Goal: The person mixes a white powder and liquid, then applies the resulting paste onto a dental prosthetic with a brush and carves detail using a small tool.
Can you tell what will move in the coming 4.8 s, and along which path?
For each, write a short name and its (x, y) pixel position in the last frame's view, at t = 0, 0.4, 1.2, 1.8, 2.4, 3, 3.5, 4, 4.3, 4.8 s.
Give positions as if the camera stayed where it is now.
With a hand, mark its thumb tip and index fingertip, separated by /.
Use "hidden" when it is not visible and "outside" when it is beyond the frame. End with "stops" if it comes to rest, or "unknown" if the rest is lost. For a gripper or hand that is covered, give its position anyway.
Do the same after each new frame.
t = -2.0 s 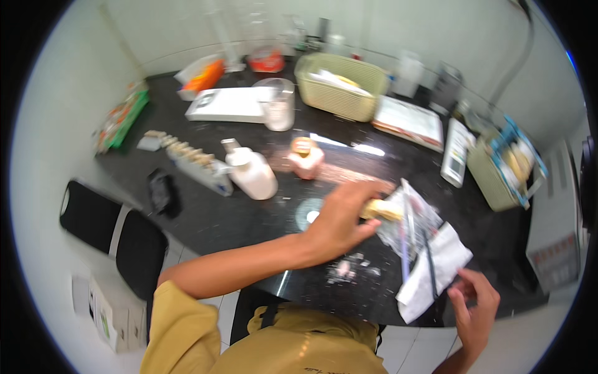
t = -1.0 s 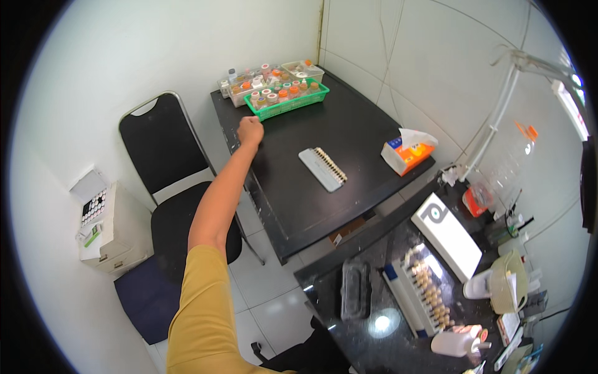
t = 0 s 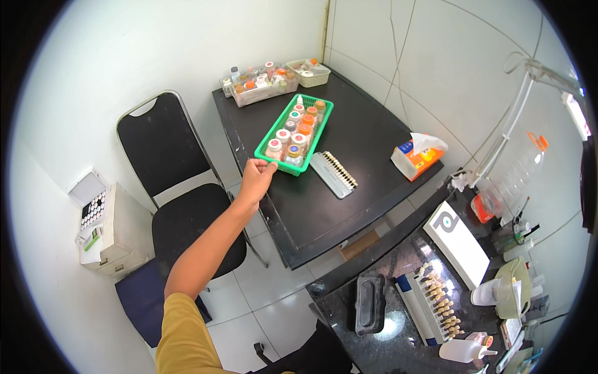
white powder jar with gold flip lid: (294, 155) (292, 151) outside outside outside outside outside outside outside outside
purple mixing spatula: outside outside outside outside outside (506, 351) (531, 304) hidden hidden hidden
left hand: (276, 164)/(266, 167) (292, 155)/(297, 140) outside/(421, 364) outside outside/(454, 367) outside outside/(449, 370) outside/(445, 361) outside/(445, 363) outside/(433, 370)
right hand: outside outside outside outside outside (516, 287)/(515, 285) (535, 306)/(536, 301) unknown

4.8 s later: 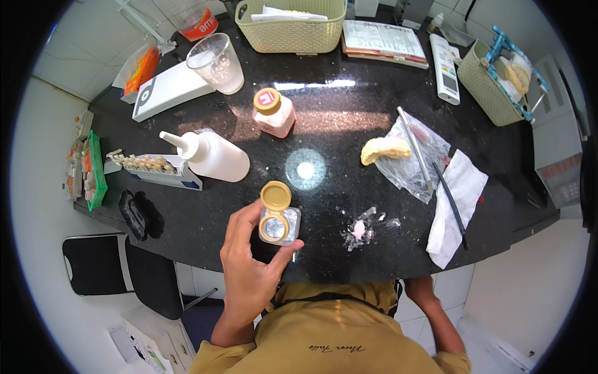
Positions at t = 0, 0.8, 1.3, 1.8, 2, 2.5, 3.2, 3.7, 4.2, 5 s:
white powder jar with gold flip lid: (279, 225) (312, 261) (302, 250) (296, 245) (288, 237) (289, 205) stops
purple mixing spatula: hidden (352, 261) (372, 255) (374, 248) (378, 249) (345, 249) (398, 243) (407, 249) (384, 257) (334, 264)
white squeeze bottle with nozzle: (214, 156) (214, 156) (214, 156) (214, 156) (214, 156) (214, 156) (236, 280) (253, 284) (254, 284) (209, 262)
left hand: (301, 247)/(267, 200) (321, 278)/(306, 236) (310, 266)/(297, 226) (303, 261)/(287, 222) (296, 250)/(278, 213) (248, 202)/(192, 175) (247, 292)/(213, 254) (256, 296)/(244, 262) (256, 296)/(246, 261) (221, 279)/(190, 236)
right hand: (408, 282)/(407, 275) (375, 267)/(368, 261) (391, 256)/(392, 248) (395, 249)/(395, 240) (400, 249)/(400, 242) (369, 254)/(365, 245) (413, 248)/(413, 242) (425, 252)/(426, 246) (403, 265)/(398, 252) (358, 283)/(345, 265)

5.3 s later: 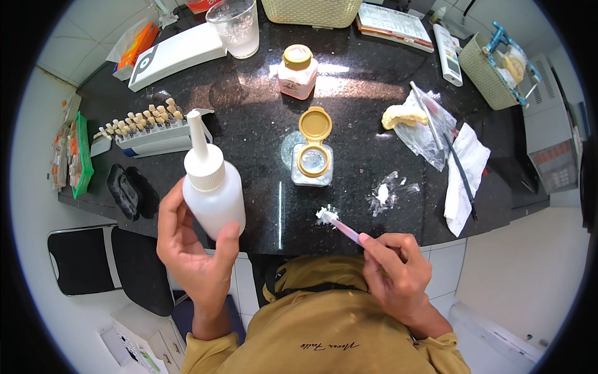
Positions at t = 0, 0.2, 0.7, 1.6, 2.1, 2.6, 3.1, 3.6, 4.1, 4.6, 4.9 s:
purple mixing spatula: (351, 233) (342, 231) (348, 227) (350, 240) (351, 247) (346, 233) (344, 248) (352, 242) (336, 245) (361, 170) (369, 152)
white squeeze bottle with nozzle: (213, 192) (225, 171) (231, 167) (235, 165) (234, 168) (234, 168) (234, 169) (234, 166) (233, 167) (229, 163) (228, 160)
left hand: (235, 222)/(190, 181) (248, 196)/(202, 160) (256, 190)/(214, 162) (257, 189)/(219, 161) (253, 194)/(214, 162) (253, 197)/(212, 163) (248, 194)/(215, 165) (252, 194)/(214, 164) (246, 193)/(211, 165) (234, 188)/(205, 161) (237, 186)/(209, 158)
right hand: (369, 258)/(362, 235) (367, 257)/(359, 231) (371, 251)/(365, 228) (370, 266)/(366, 246) (361, 267)/(361, 249) (362, 262)/(356, 240) (362, 270)/(356, 251) (365, 266)/(362, 247) (355, 269)/(350, 248) (381, 199)/(386, 189) (431, 166)/(435, 155)

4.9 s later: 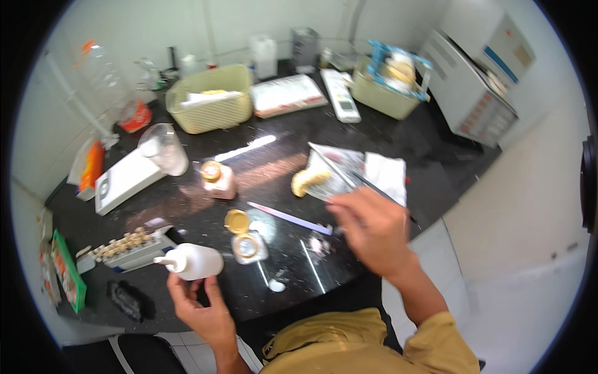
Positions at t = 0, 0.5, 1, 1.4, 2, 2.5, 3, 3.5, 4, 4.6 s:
clean white tissue: (79, 164) (79, 164) (85, 157) (30, 166) (190, 338) (263, 284) (355, 370) (348, 309) (316, 285) (330, 291)
left hand: (209, 276)/(181, 261) (75, 282)/(82, 274) (80, 162)/(69, 168) unknown
right hand: (342, 209)/(341, 201) (411, 203)/(415, 200) (407, 213)/(405, 215) (344, 250)/(348, 228) (225, 368)/(198, 335) (322, 298)/(304, 278) (411, 358)/(406, 349) (387, 311)/(342, 277) (341, 293)/(324, 284) (367, 277)/(346, 259)

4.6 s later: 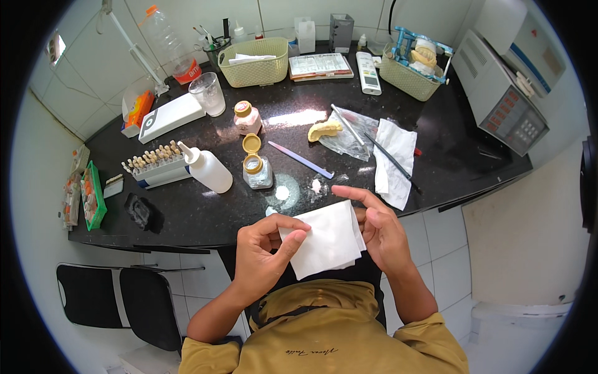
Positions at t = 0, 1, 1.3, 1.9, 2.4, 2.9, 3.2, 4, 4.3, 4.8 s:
yellow dental model: (324, 130) (324, 130) (324, 130) (325, 132) (328, 132) (330, 154) (325, 157) (326, 169) stops
clean white tissue: (323, 239) (282, 240) (298, 234) (304, 208) (309, 205) (300, 168) (297, 169) (292, 179) stops
left hand: (304, 235)/(304, 228) (267, 248)/(278, 240) (279, 235)/(295, 230) (292, 217)/(303, 206) (299, 214)/(308, 201) (315, 175)/(314, 166) (317, 165)/(314, 154) (318, 171)/(315, 163) (323, 176)/(317, 162) (323, 176)/(315, 158)
right hand: (354, 218)/(338, 196) (365, 173)/(365, 158) (348, 140)/(345, 117) (343, 142)/(336, 123) (342, 138)/(341, 126) (348, 157)/(342, 147) (342, 170)/(341, 134) (340, 208)/(328, 154) stops

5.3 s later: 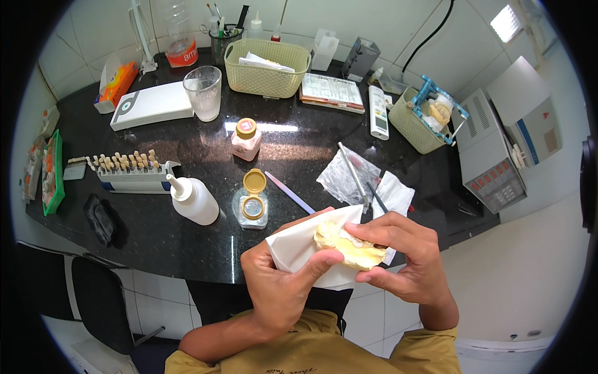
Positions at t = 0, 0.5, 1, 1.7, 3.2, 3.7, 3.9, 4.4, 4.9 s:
clean white tissue: (301, 245) (310, 254) (310, 250) (306, 235) (326, 234) (328, 236) (329, 237) stops
left hand: (343, 252)/(325, 216) (346, 266)/(327, 227) (345, 265)/(328, 228) (333, 245)/(320, 223) (349, 251)/(331, 229) (351, 255)/(334, 232) (352, 257)/(336, 233) unknown
right hand: (353, 280)/(353, 225) (357, 278)/(350, 232) (357, 271)/(349, 230) (386, 246)/(379, 220) (372, 238)/(372, 228) (372, 242)/(374, 236) (373, 245)/(377, 241) stops

